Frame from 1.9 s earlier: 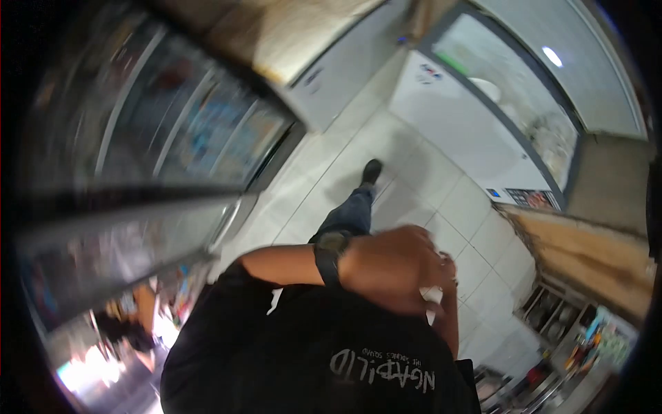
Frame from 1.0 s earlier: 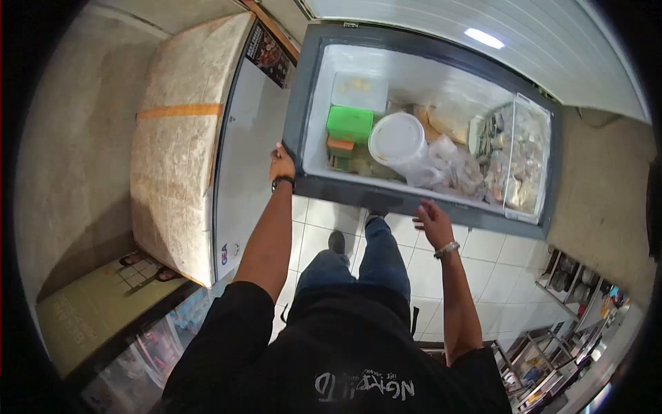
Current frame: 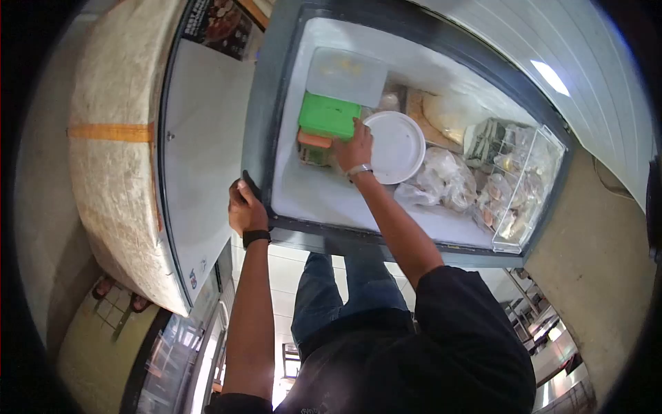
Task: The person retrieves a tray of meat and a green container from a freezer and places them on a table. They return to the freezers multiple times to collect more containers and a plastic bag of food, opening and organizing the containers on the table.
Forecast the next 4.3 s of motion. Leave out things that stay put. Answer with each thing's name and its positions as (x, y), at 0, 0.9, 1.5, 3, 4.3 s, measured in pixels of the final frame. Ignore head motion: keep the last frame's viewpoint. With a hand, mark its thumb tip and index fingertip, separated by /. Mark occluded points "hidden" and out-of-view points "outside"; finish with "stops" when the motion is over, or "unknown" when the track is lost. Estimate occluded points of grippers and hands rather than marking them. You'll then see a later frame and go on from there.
clear plastic bags of food: (440, 180) (443, 181) (499, 198) outside outside
left hand: (242, 179)/(240, 179) (243, 178)/(239, 180) (247, 177)/(240, 175) (359, 327)/(362, 316) (360, 395)/(364, 398)
right hand: (340, 138)/(357, 121) (459, 184)/(459, 175) (524, 213)/(530, 205) outside outside

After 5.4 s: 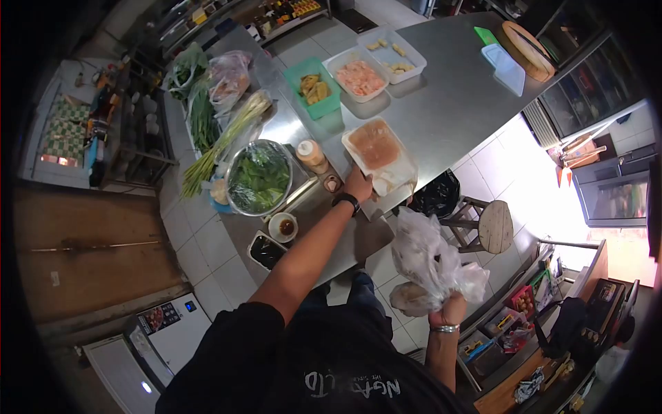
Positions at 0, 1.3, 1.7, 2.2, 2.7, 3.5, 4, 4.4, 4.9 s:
clear plastic bags of food: (432, 265) (376, 148) (354, 159) hidden hidden hidden hidden hidden hidden
white tray of meat: (379, 154) (387, 120) (387, 120) hidden hidden hidden hidden hidden hidden
left hand: (371, 173)/(363, 160) (309, 363)/(311, 361) (315, 375)/(309, 367) (299, 391)/(305, 390) (338, 386)/(345, 387) outside outside stops
right hand: (449, 284)/(449, 268) (389, 144)/(394, 142) (375, 157)/(391, 149) (273, 326)/(254, 314) (269, 323)/(263, 313) (176, 372)/(174, 369) (173, 387)/(172, 384) (197, 384)/(195, 380) (186, 386)/(186, 383)

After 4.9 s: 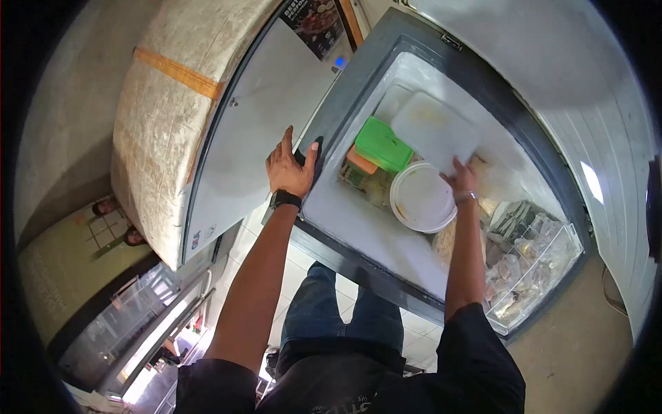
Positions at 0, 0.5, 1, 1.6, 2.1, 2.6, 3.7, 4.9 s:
translucent lidded box with a few yellow pieces: (434, 131) (467, 184) (414, 117) stops
stained chest freezer lid with orange tape: (171, 119) (171, 119) (171, 119) (171, 119) (177, 113) (184, 119) hidden (134, 53)
left hand: (316, 143)/(290, 125) (316, 142)/(291, 125) (314, 141)/(291, 126) (262, 143)/(266, 130) (169, 214)/(193, 206) (165, 208)/(183, 201) unknown
right hand: (458, 156)/(458, 158) (484, 211)/(483, 210) (436, 143)/(449, 141) (317, 246)/(329, 227) (306, 219)/(324, 208) (305, 217)/(318, 211) unknown

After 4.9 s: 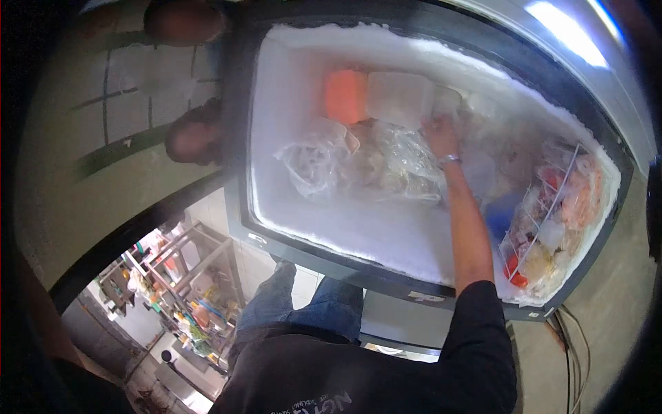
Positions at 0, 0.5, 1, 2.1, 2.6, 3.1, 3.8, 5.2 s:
white round lidded bucket: (396, 336) (396, 336) (396, 336) (396, 336) (396, 336) (396, 336) (396, 336) (383, 354)
clear plastic container of dumplings: (399, 100) hidden hidden (247, 257) (252, 250) stops
translucent dumpling container lid: (399, 98) hidden hidden (243, 257) (249, 251) stops

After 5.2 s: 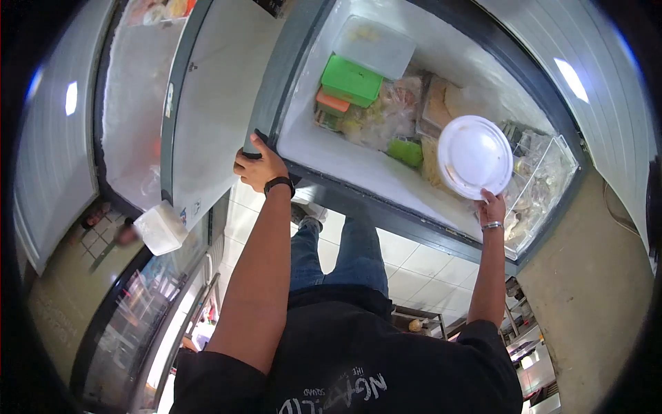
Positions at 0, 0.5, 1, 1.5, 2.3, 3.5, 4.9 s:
translucent lidded box with a few yellow pieces: (374, 46) (374, 46) (374, 46) (374, 46) (382, 133) (375, 62) hidden
white round lidded bucket: (475, 157) (390, 133) (407, 131) (406, 128) (412, 118) stops
clear plastic container of dumplings: (161, 229) (161, 229) (161, 229) (161, 229) (161, 229) (161, 229) (170, 246)
translucent dumpling container lid: (158, 230) (158, 230) (158, 230) (158, 230) (158, 230) (158, 230) (168, 248)
left hand: (255, 132)/(242, 150) (257, 132)/(243, 152) (257, 132)/(240, 153) (256, 136)/(243, 151) (255, 136)/(242, 148) (243, 153)/(228, 160) (188, 260)/(190, 249)
right hand: (482, 188)/(486, 183) (412, 147)/(425, 140) (428, 152)/(444, 138) (418, 99)/(445, 87) (419, 144)/(425, 145) (391, 85)/(391, 81) (225, 248)/(212, 229)

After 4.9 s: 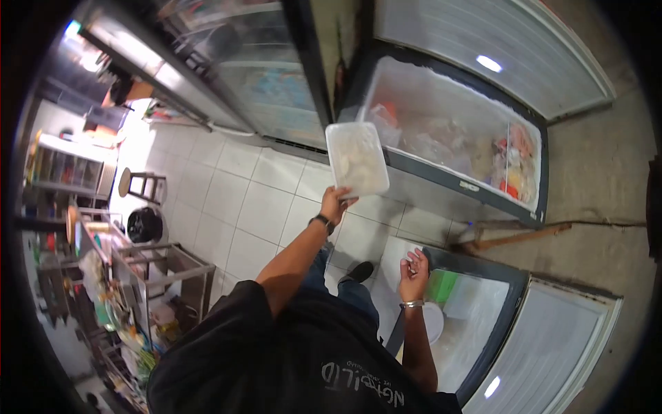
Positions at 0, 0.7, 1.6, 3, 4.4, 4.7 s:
clear plastic container of dumplings: (357, 159) (206, 243) (119, 224) (85, 242) (78, 252) (81, 263)
translucent dumpling container lid: (357, 157) (191, 248) (112, 225) (85, 243) (73, 237) (73, 237)
left hand: (349, 186)/(349, 180) (198, 277)/(200, 268) (122, 238)/(127, 239) (88, 246)/(89, 242) (82, 248)/(84, 250) (85, 261)/(87, 262)
right hand: (404, 260)/(417, 248) (200, 218)/(200, 197) (122, 212)/(125, 211) (84, 232)/(86, 231) (86, 208)/(86, 206) (105, 181)/(107, 180)

